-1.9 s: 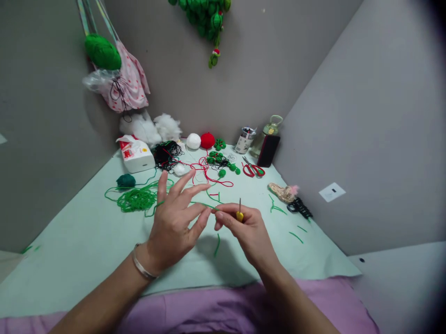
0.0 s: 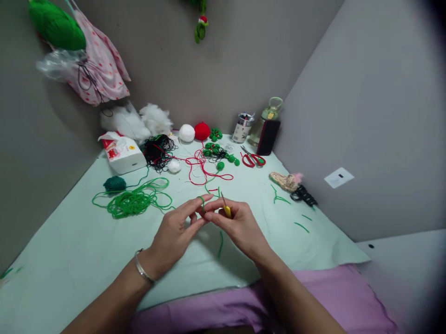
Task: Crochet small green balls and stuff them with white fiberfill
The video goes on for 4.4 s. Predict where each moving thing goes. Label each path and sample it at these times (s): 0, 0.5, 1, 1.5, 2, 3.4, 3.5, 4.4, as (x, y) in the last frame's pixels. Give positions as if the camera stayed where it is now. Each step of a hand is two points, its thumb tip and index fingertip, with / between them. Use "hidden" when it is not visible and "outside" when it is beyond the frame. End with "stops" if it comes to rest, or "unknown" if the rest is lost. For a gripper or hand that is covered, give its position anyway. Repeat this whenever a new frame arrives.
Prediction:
yellow-handled crochet hook: (227, 211) (235, 212) (234, 209) (235, 207) (234, 209) (243, 240) (235, 254) (248, 208)
green yarn crochet piece: (203, 210) (211, 217) (209, 214) (212, 212) (211, 212) (205, 208) (206, 208) (213, 224)
left hand: (208, 216)/(213, 205) (210, 213)/(214, 209) (206, 208)/(211, 206) (208, 214)/(210, 205) (210, 213)/(212, 204) (206, 207)/(204, 190) (208, 209)/(206, 191) (214, 217)/(219, 198)
right hand: (204, 212)/(206, 216) (210, 214)/(213, 214) (210, 211)/(214, 211) (212, 210)/(216, 209) (210, 209)/(215, 209) (226, 226)/(215, 219) (223, 231)/(211, 223) (244, 205)/(234, 211)

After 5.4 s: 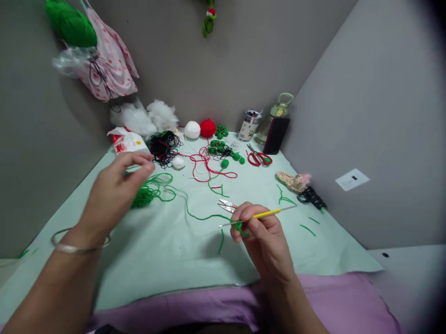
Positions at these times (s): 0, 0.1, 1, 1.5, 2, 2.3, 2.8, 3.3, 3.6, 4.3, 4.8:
yellow-handled crochet hook: (262, 214) (258, 213) (260, 244) (244, 261) (232, 267) (261, 223) (253, 215) (229, 268) (251, 221) (255, 216) (264, 218)
green yarn crochet piece: (238, 225) (235, 223) (217, 224) (210, 223) (211, 220) stops
left hand: (161, 167)/(161, 173) (148, 163)/(176, 176) (223, 222)/(223, 198) (221, 223)/(218, 196) (219, 217)/(217, 197) (215, 216)/(216, 198) (218, 221)/(217, 201) (217, 219)/(218, 201) (218, 221)/(217, 205) (217, 219)/(218, 205) (213, 220)/(216, 203)
right hand: (248, 218)/(240, 221) (246, 217)/(239, 220) (228, 230)/(217, 228) (221, 233)/(210, 223) (220, 231)/(209, 221) (237, 218)/(228, 215) (232, 215)/(224, 214) (222, 233)/(208, 227) (232, 217)/(221, 218) (235, 215)/(225, 216) (242, 214)/(234, 214)

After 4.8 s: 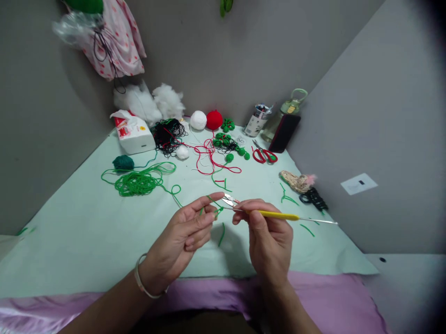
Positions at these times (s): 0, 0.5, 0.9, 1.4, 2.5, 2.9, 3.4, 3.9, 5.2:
yellow-handled crochet hook: (276, 215) (269, 212) (244, 266) (266, 220) (272, 213) (274, 213) (281, 229) (278, 228) (268, 230)
left hand: (221, 213)/(224, 196) (227, 218)/(229, 200) (226, 216)/(228, 198) (227, 215)/(229, 200) (223, 212)/(224, 204) (224, 213)/(223, 201) (222, 210)/(219, 194) (224, 213)/(219, 195) (225, 216)/(209, 184)
right hand: (251, 209)/(244, 208) (245, 210)/(237, 210) (230, 228)/(223, 219) (239, 215)/(230, 213) (253, 209)/(239, 213) (252, 210)/(238, 214) (253, 218)/(237, 219) (250, 220)/(234, 221) (241, 219)/(229, 216)

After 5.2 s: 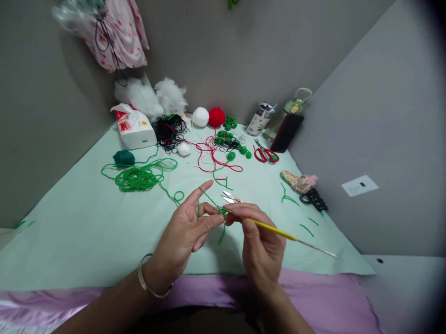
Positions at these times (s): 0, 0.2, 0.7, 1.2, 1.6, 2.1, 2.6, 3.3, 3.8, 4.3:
yellow-handled crochet hook: (273, 230) (278, 221) (277, 218) (235, 265) (268, 218) (275, 233) (271, 213) (267, 222) (303, 218) (281, 217)
green yarn crochet piece: (223, 212) (222, 214) (223, 214) (221, 216) (222, 215) (222, 212) (224, 216) (224, 214) (206, 200) (217, 208)
left hand: (229, 214)/(212, 182) (225, 210)/(208, 181) (230, 217)/(210, 182) (227, 215)/(216, 185) (230, 216)/(223, 185) (226, 209)/(225, 192) (226, 213)/(225, 193) (230, 217)/(226, 193) (215, 203)/(216, 191) (221, 207)/(221, 205)
right hand: (245, 218)/(233, 214) (253, 215)/(239, 213) (252, 213)/(239, 214) (226, 228)/(214, 218) (244, 211)/(231, 210) (244, 220)/(232, 212) (247, 211)/(235, 212) (242, 212)/(230, 210) (267, 210)/(256, 209) (255, 210)/(243, 209)

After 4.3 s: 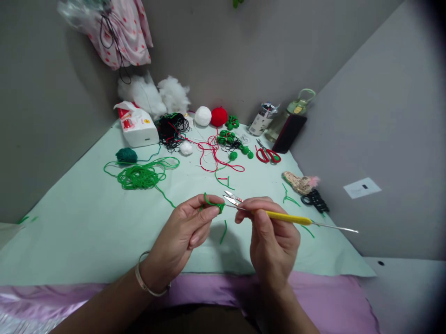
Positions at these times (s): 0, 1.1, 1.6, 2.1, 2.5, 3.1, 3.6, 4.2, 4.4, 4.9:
yellow-handled crochet hook: (284, 217) (277, 224) (266, 255) (269, 224) (277, 232) (267, 213) (261, 207) (258, 211) (255, 213) (250, 209)
green yarn crochet piece: (220, 207) (225, 212) (224, 214) (226, 215) (224, 211) (226, 212) (227, 213) (224, 216) (222, 215) (224, 223)
left hand: (224, 206)/(224, 204) (232, 212)/(228, 205) (229, 214)/(220, 186) (232, 215)/(229, 197) (229, 208)/(229, 197) (230, 215)/(229, 196) (228, 216)/(228, 197) (224, 211)/(228, 195) (225, 214)/(228, 195) (226, 221)/(232, 197)
right hand: (258, 209)/(246, 209) (249, 215)/(237, 213) (233, 226)/(221, 220) (241, 213)/(230, 213) (245, 217)/(235, 211) (240, 207)/(233, 204) (231, 209)/(236, 208) (228, 212)/(232, 211) (223, 216)/(227, 214) (227, 219)/(234, 218)

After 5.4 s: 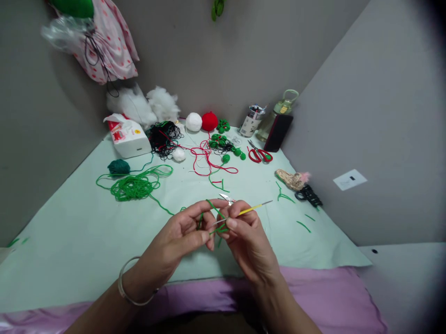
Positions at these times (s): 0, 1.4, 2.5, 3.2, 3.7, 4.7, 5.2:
yellow-handled crochet hook: (244, 212) (245, 211) (253, 226) (262, 216) (267, 221) (260, 214) (274, 239)
green yarn crochet piece: (223, 225) (220, 222) (215, 217) (209, 220) (210, 218) (215, 219) (211, 214)
left hand: (216, 231)/(227, 204) (214, 218)/(222, 205) (214, 214)/(212, 197) (210, 213)/(210, 196) (215, 215)/(216, 200) (217, 217)/(219, 199) (216, 214)/(217, 200)
right hand: (226, 221)/(233, 220) (224, 218)/(232, 216) (225, 218)/(219, 215) (237, 217)/(226, 218) (237, 219)/(225, 218) (234, 212)/(224, 215) (236, 222)/(223, 217)

